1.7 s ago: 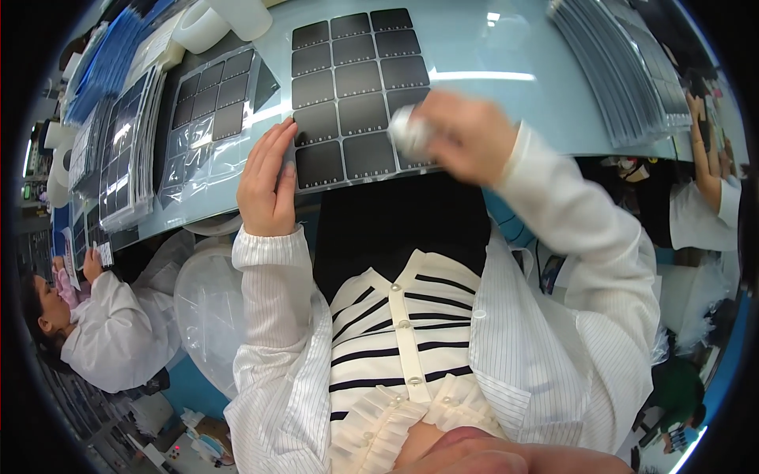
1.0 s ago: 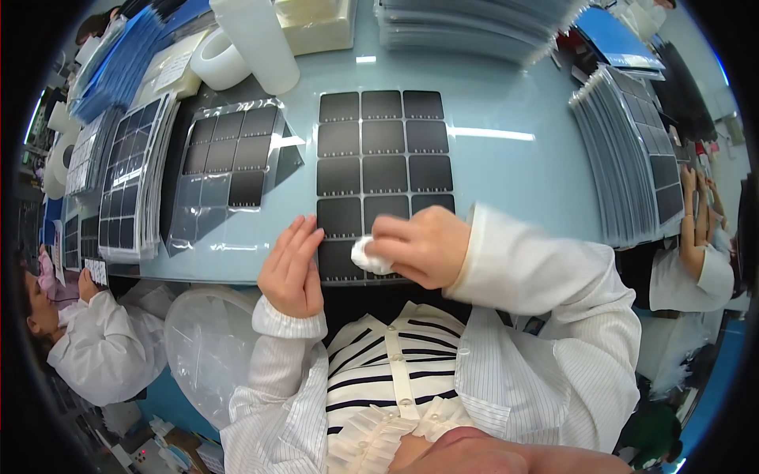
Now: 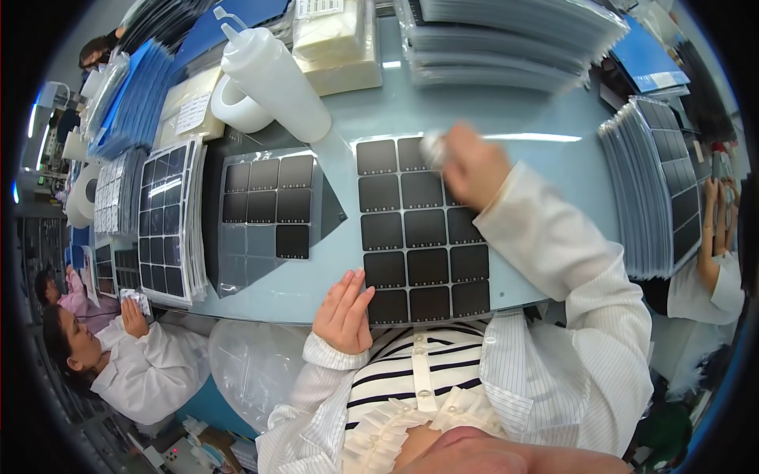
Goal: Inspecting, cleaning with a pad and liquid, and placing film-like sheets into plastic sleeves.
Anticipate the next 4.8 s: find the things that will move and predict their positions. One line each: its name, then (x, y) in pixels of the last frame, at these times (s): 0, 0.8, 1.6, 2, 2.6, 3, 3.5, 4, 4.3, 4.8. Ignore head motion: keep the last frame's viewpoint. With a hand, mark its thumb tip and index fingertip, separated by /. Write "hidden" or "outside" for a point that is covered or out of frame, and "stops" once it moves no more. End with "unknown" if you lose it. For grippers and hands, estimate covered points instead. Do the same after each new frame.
crumpled white wiping pad: (434, 150) (366, 226) (405, 166) (415, 186) (434, 223) (425, 210) (384, 311) (414, 295) (423, 182) (424, 222)
left hand: (355, 306)/(366, 289) (355, 308)/(368, 290) (334, 310)/(332, 286) (339, 330)/(314, 305) (312, 281)/(297, 247) (285, 275)/(281, 256) (328, 281)/(329, 264) (364, 248)/(358, 225) (366, 250)/(362, 227) (354, 245)/(351, 220)
right hand: (449, 160)/(449, 147) (392, 234)/(378, 225) (422, 167)/(420, 154) (428, 183)/(425, 168) (443, 226)/(443, 216) (431, 212)/(432, 200) (406, 312)/(397, 302) (436, 290)/(423, 285) (437, 192)/(431, 177) (442, 232)/(433, 219)

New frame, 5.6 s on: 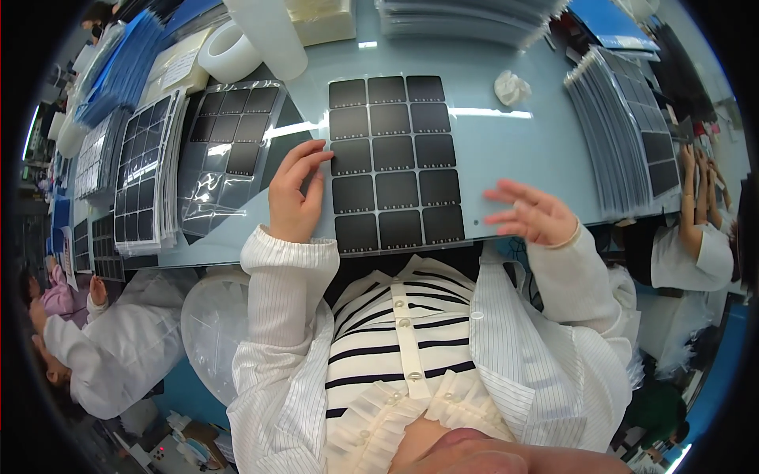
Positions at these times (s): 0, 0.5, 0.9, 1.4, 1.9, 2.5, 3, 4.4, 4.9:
clear sheet of black film panels: (393, 153) (394, 149) (394, 150) (397, 150) (495, 142) (648, 132) (642, 117) stops
clear sheet of black film panels: hidden hidden hidden hidden hidden outside outside hidden (394, 209)
right hand: (520, 201)/(508, 174) (464, 211)/(468, 192) (473, 202)/(468, 189) (445, 242)/(445, 196) (584, 193)/(604, 170) (682, 199)/(685, 198) (694, 186)/(694, 190) outside (456, 196)/(447, 194)

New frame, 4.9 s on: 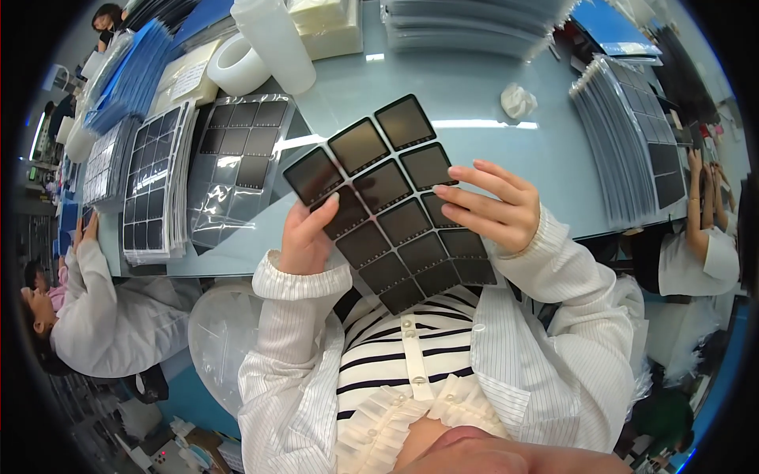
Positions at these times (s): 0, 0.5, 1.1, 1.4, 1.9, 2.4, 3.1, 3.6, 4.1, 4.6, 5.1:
clear sheet of black film panels: (403, 222) (422, 244) (445, 261) (447, 259) (440, 263) (408, 265) (395, 268) (397, 271) (392, 264) (412, 252) (403, 251)
left hand: (331, 193)/(344, 167) (357, 216)/(366, 196) (342, 237)/(329, 201) (350, 229)/(338, 188) (333, 233)/(321, 196) (292, 233)/(282, 201) (278, 235)/(266, 204) unknown
right hand: (465, 208)/(456, 205) (495, 184)/(494, 190) (520, 226)/(529, 227) (525, 219)/(532, 219) (522, 222)/(526, 216) (493, 233)/(505, 224) (479, 251)/(500, 238) (480, 248)/(499, 236) (478, 252)/(497, 235) (517, 190)/(517, 188) (514, 173)/(509, 155)

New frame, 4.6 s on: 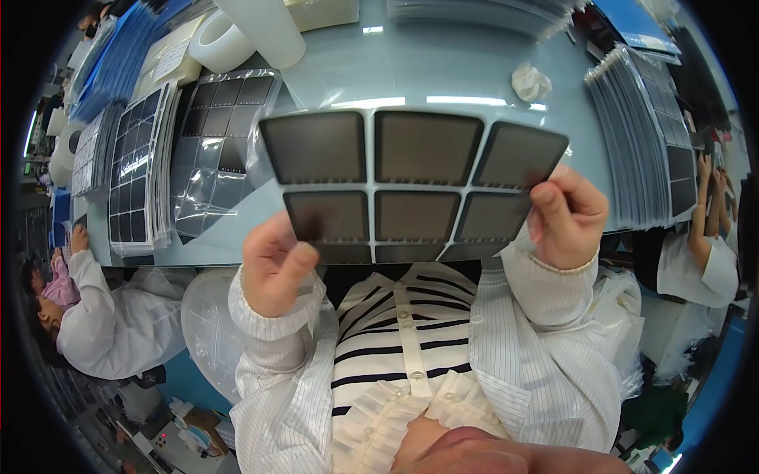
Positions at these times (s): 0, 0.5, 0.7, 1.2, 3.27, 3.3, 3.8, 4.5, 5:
clear sheet of black film panels: (410, 249) (401, 247) (405, 249) (426, 267) (470, 269) (471, 270) (469, 247) (462, 211) (450, 208)
left hand: (311, 248)/(317, 223) (310, 247)/(310, 255) (320, 246)/(317, 257) (335, 272)/(335, 270) (394, 267)/(401, 252) (394, 269)/(400, 253) (362, 276)/(371, 254) (343, 277)/(339, 278) (325, 273)/(320, 276)
right hand: (534, 186)/(533, 184) (531, 166)/(527, 146) (536, 176)/(533, 157) (558, 183)/(554, 165) (531, 147)/(517, 140) (537, 148)/(522, 139) (585, 146)/(579, 121) (615, 121)/(607, 90) (610, 110)/(602, 76)

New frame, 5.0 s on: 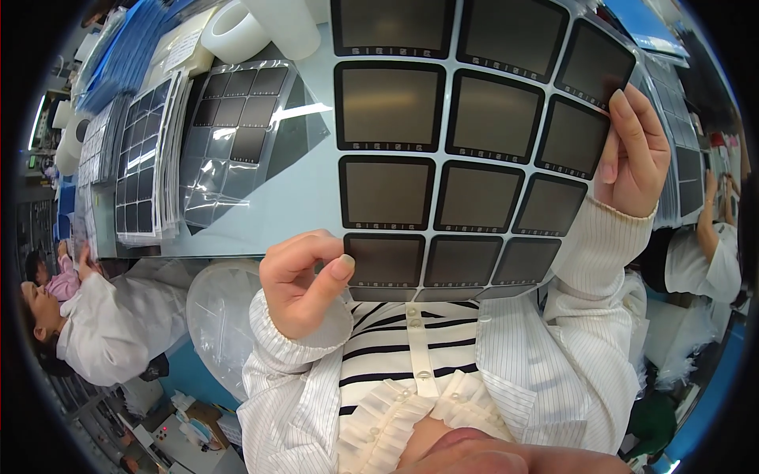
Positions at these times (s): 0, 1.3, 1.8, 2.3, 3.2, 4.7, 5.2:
clear sheet of black film panels: (478, 198) (399, 174) (420, 139) (473, 135) (575, 95) (392, 145) (422, 193)
left hand: (348, 262)/(342, 266) (254, 237)/(268, 229) (266, 235)/(287, 223) (321, 236)/(331, 230) (349, 236)/(365, 225) (239, 299)/(262, 296) (306, 295)/(316, 320)
right hand: (626, 111)/(619, 78) (582, 58)/(571, 38) (627, 47)/(625, 31) (647, 72)/(637, 36) (703, 100)/(698, 75) outside (513, 84)/(503, 70)

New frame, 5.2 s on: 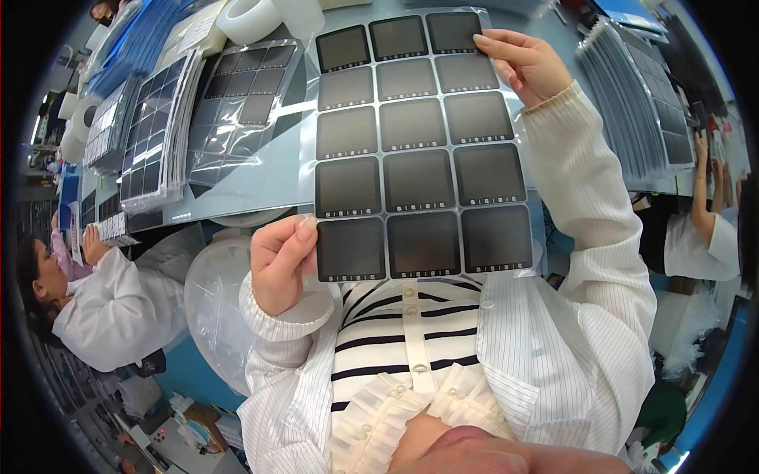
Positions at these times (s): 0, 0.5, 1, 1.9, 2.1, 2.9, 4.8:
clear sheet of black film panels: (412, 123) (417, 140) (416, 150) (423, 182) (416, 170) (394, 134) (401, 159)
left hand: (304, 223)/(313, 253) (306, 242)/(318, 274) (302, 256)/(307, 287) (332, 284)/(317, 297) (333, 271)/(318, 283) (318, 238)/(306, 256) (336, 243)/(326, 264)
right hand: (485, 39)/(478, 32) (498, 50)/(486, 45) (514, 46)/(500, 38) (515, 79)/(502, 56) (503, 75)/(493, 52) (470, 44)/(460, 27) (446, 84)/(451, 78)

